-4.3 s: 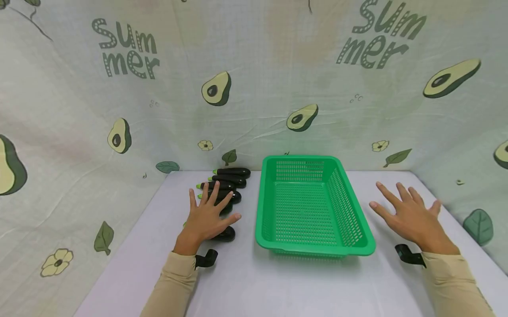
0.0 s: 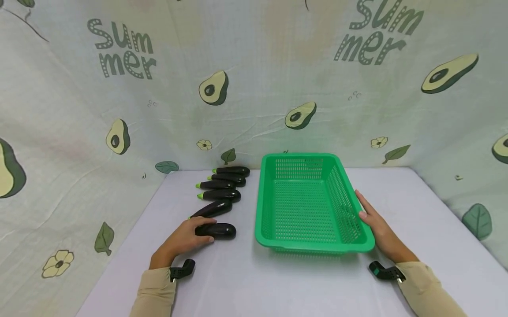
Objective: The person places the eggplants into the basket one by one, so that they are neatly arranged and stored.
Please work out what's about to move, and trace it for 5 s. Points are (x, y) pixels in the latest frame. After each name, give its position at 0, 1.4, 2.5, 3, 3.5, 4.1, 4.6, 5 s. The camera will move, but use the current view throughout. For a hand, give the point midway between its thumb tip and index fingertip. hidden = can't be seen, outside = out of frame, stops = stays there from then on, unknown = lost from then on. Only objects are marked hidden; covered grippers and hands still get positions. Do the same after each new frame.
dark purple eggplant: (214, 231) (214, 228) (216, 222) (217, 220) (219, 217) (221, 216) (226, 214) (227, 208)
left hand: (215, 233) (214, 232) (216, 226) (217, 226) (218, 222) (222, 221) (226, 218) (226, 212)

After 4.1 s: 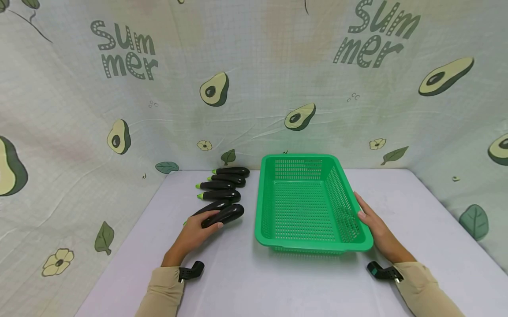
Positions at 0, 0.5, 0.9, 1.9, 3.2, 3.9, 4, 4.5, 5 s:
dark purple eggplant: (221, 216) (226, 214) (227, 208) (230, 194) (256, 177) (266, 173) (267, 171) (276, 163) (279, 161)
left hand: (222, 221) (226, 218) (226, 212) (229, 197) (255, 180) (264, 175) (266, 173) (275, 166) (278, 164)

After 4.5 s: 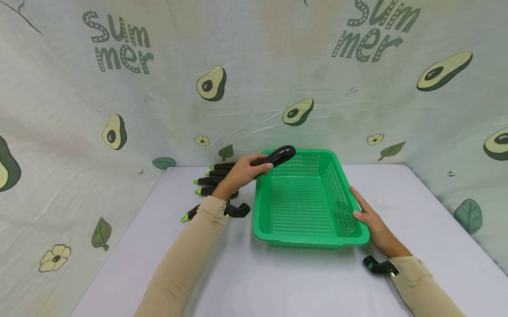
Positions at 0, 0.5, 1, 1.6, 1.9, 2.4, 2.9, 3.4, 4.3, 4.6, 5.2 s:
dark purple eggplant: (274, 158) (277, 157) (281, 157) (288, 159) (289, 162) (291, 160) (293, 160) (299, 163) (301, 165) (300, 169) (296, 175)
left hand: (273, 162) (276, 160) (278, 158) (286, 160) (288, 162) (290, 161) (292, 162) (298, 165) (298, 166) (298, 169) (294, 170)

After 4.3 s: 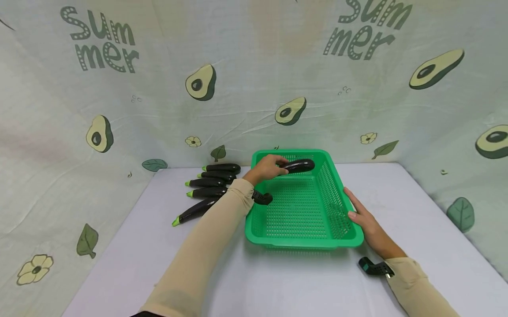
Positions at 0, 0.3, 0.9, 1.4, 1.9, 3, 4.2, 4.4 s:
dark purple eggplant: (293, 166) (292, 170) (288, 177) (289, 175) (290, 174) (286, 178) stops
left hand: (291, 167) (291, 170) (287, 172) (288, 172) (285, 170) (290, 165) (243, 175) (234, 178)

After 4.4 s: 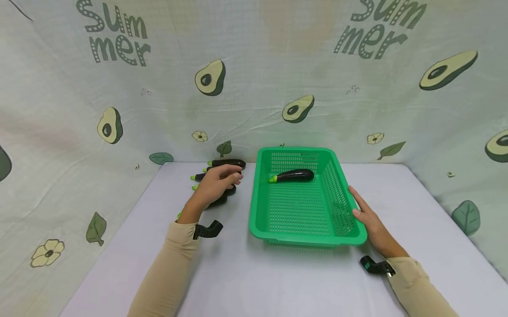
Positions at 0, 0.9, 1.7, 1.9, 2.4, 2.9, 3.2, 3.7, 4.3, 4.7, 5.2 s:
dark purple eggplant: (205, 203) (205, 203) (205, 203) (205, 203) (205, 203) (205, 203) (204, 203) (204, 203) (207, 199) (211, 196) (211, 194)
left hand: (241, 174) (210, 177) (185, 189) (185, 192) (189, 199) (194, 202) (198, 202) (200, 204) (202, 202) (205, 199) (207, 197)

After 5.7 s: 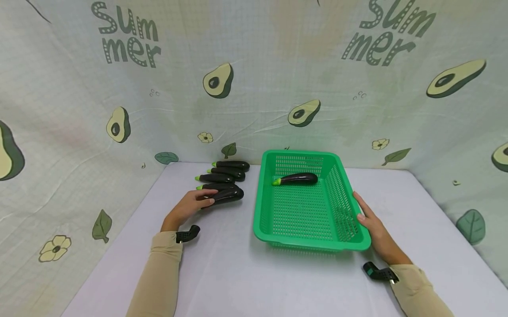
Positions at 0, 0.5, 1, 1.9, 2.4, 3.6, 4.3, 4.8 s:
dark purple eggplant: (220, 197) (223, 193) (232, 190) (236, 186) (233, 176) (254, 163) (270, 162) (277, 160)
left hand: (215, 198) (217, 195) (228, 192) (234, 186) (230, 177) (250, 163) (266, 162) (272, 161)

